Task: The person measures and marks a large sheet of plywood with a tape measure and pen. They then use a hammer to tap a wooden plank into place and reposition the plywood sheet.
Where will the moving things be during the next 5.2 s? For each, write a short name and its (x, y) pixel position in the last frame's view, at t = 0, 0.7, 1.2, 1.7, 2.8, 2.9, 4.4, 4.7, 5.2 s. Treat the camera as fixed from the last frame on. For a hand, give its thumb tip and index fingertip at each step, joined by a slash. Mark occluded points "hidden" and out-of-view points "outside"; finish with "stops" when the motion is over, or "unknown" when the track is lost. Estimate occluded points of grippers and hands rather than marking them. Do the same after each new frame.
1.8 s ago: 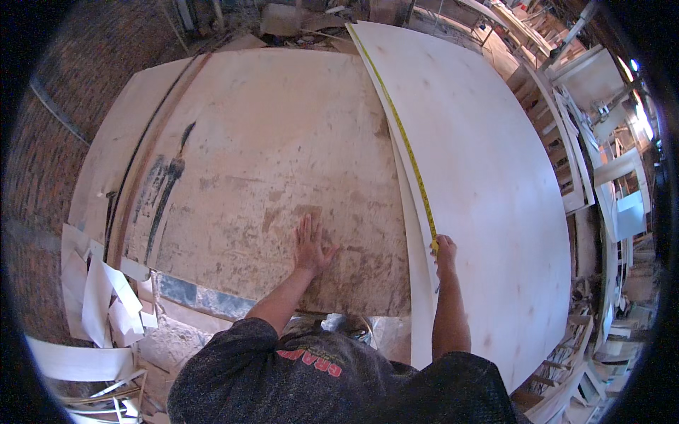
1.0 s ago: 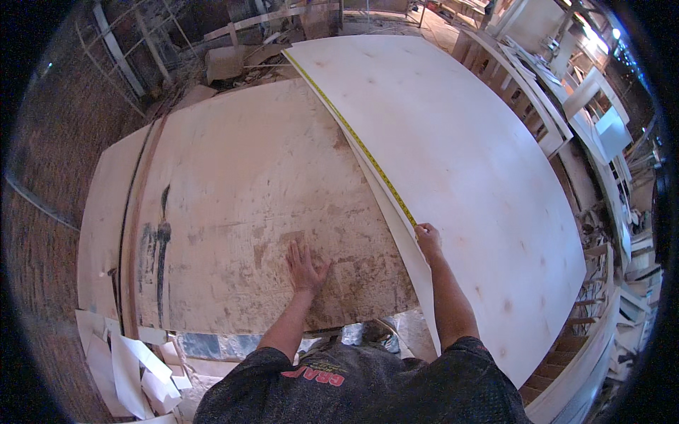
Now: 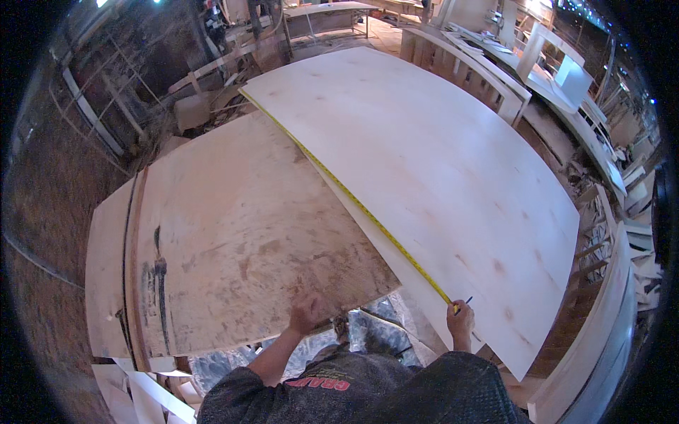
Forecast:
yellow tape measure: (454, 307) (475, 335) (491, 332) (494, 336) (503, 351) (503, 352) (504, 353) (504, 353) (498, 346)
blue pen: (468, 301) (484, 330) (500, 329) (504, 334) (513, 349) (513, 349) (510, 356) (509, 357) (503, 346)
left hand: (320, 302)/(318, 300) (404, 355)/(398, 351) outside/(585, 370) outside/(573, 335) (407, 327)/(403, 324) (410, 328)/(407, 325) (456, 312)/(462, 305) (437, 291)/(444, 283) (448, 297)/(450, 292)
right hand: (452, 305)/(454, 306) (472, 333)/(475, 331) (487, 331)/(490, 328) (491, 334)/(493, 332) (501, 350)/(502, 349) (500, 350)/(502, 349) (499, 355)/(501, 353) (498, 356)/(501, 355) (493, 346)/(495, 345)

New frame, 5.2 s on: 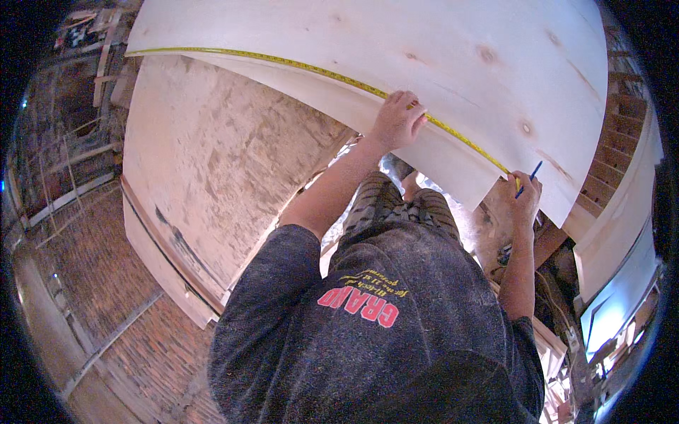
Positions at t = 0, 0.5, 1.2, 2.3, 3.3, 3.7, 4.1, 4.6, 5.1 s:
yellow tape measure: (517, 182) (500, 170) (475, 163) (478, 164) (478, 164) (479, 167) (477, 165) (476, 165) (460, 149)
blue pen: (528, 179) (513, 168) (495, 157) (406, 138) (408, 141) (407, 141) (403, 138) (423, 179) (472, 231)
left hand: (423, 118)/(423, 110) (459, 145)/(460, 139) (459, 148)/(458, 144) (457, 149)/(457, 143) (453, 152)/(453, 142) (452, 154)/(453, 143) (452, 152)/(453, 141) (450, 145)/(451, 141) (439, 128)/(439, 125)
right hand: (514, 177)/(517, 176) (495, 166)/(500, 164) (480, 152)/(488, 146) (403, 137)/(405, 125) (405, 139)/(406, 128) (403, 139)/(405, 127) (401, 137)/(403, 125) (416, 177)/(424, 166) (469, 227)/(474, 223)

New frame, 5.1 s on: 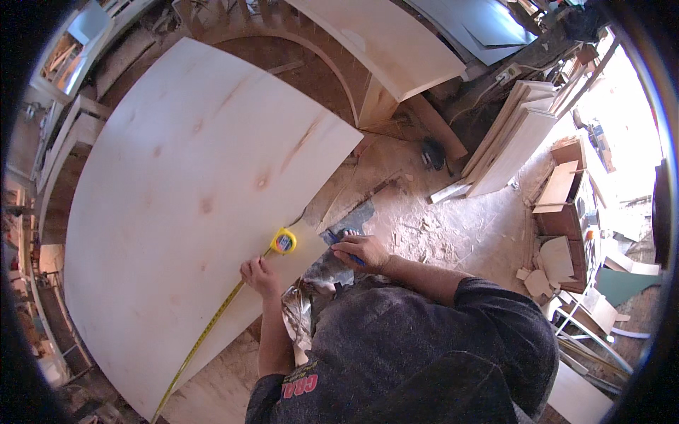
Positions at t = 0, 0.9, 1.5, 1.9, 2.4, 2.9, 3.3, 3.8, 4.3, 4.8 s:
yellow tape measure: (283, 242) (288, 239) (276, 242) (278, 247) (274, 238) (272, 242) (273, 242) (271, 243) (272, 244) (264, 258)
blue pen: (346, 250) (298, 216) (274, 235) (273, 239) (277, 226) (278, 227) (279, 227) (279, 228) (277, 229) (264, 251)
left hand: (262, 259)/(260, 258) (267, 258)/(263, 257) (272, 249)/(269, 248) (254, 273)/(242, 273) (239, 286)/(236, 283) (238, 285)/(236, 283) (237, 285)/(236, 281) (235, 291)/(234, 288) (240, 286)/(236, 285) (241, 286)/(237, 286)
right hand: (341, 254)/(339, 248) (298, 238)/(287, 216) (283, 241)/(268, 243) (276, 245)/(274, 244) (279, 232)/(278, 230) (279, 235)/(277, 232) (279, 233)/(277, 231) (279, 234)/(277, 231) (279, 236)/(275, 232) (267, 259)/(255, 252)

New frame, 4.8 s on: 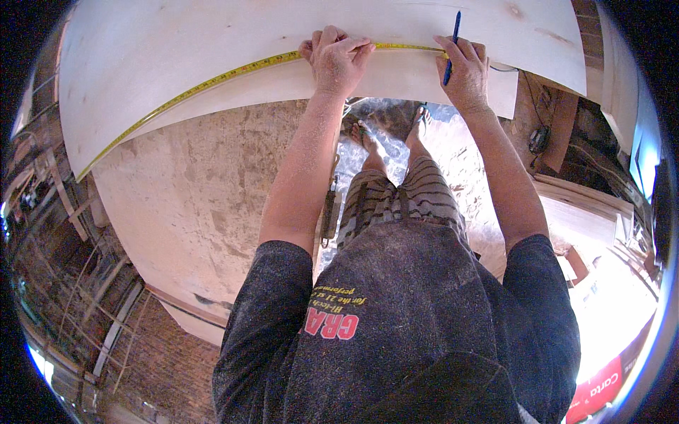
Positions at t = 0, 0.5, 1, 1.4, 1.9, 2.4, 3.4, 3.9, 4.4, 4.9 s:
yellow tape measure: (446, 54) (441, 54) (447, 54) (448, 52) (449, 53) (448, 52) (433, 63) (431, 63) (431, 62) (421, 49)
blue pen: (452, 49) (451, 55) (426, 63) (421, 61) (420, 62) (421, 62) (445, 48) (443, 46) (443, 47) (426, 48)
right hand: (442, 58)/(442, 39) (436, 60)/(442, 35) (411, 59)/(412, 53) (408, 58)/(410, 51) (407, 58)/(409, 51) (407, 57)/(410, 51) (436, 41)/(427, 34) (434, 41)/(425, 32) (429, 45)/(422, 34) (416, 57)/(416, 39)

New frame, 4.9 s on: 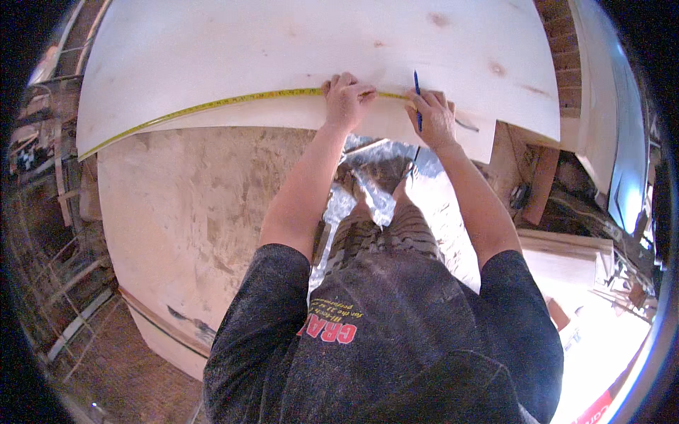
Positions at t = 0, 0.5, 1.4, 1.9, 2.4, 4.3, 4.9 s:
yellow tape measure: (414, 102) (414, 100) (349, 197) (364, 201) (401, 205) (384, 112) (368, 99)
blue pen: (418, 101) (418, 98) (359, 200) (373, 202) (481, 161) (556, 168) (559, 162)
left hand: (372, 97)/(370, 91) (340, 129)/(329, 119) (172, 216)/(176, 208) (233, 176)/(246, 169) (390, 168)/(397, 179) (361, 125)/(349, 129) (352, 110)/(343, 110)
right hand: (410, 108)/(411, 93) (416, 105)/(412, 94) (348, 208)/(349, 196) (356, 215)/(358, 195) (474, 145)/(472, 137) (557, 152)/(557, 151) (553, 150)/(551, 148)

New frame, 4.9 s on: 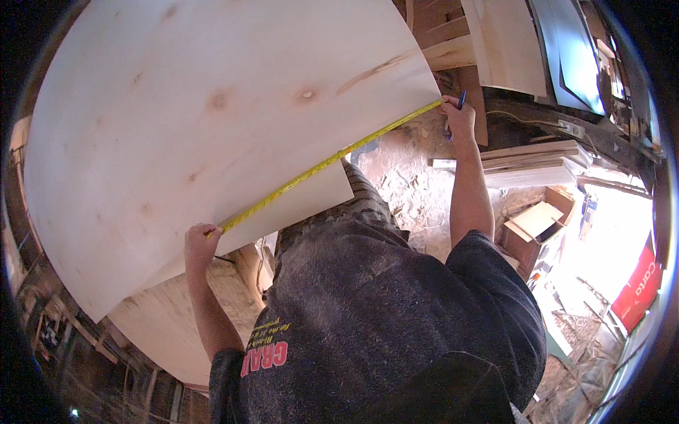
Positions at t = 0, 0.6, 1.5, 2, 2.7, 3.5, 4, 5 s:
yellow tape measure: (215, 231) (224, 224) (233, 209) (235, 210) (235, 208) (235, 208) (234, 210) (237, 205)
blue pen: (457, 111) (456, 90) (456, 78) stops
left hand: (218, 230)/(215, 229) (227, 222)/(224, 222) (224, 217)/(211, 222) (225, 218)/(209, 219) stops
right hand: (444, 102)/(442, 99) (448, 94)/(453, 90) (450, 86)/(453, 88) stops

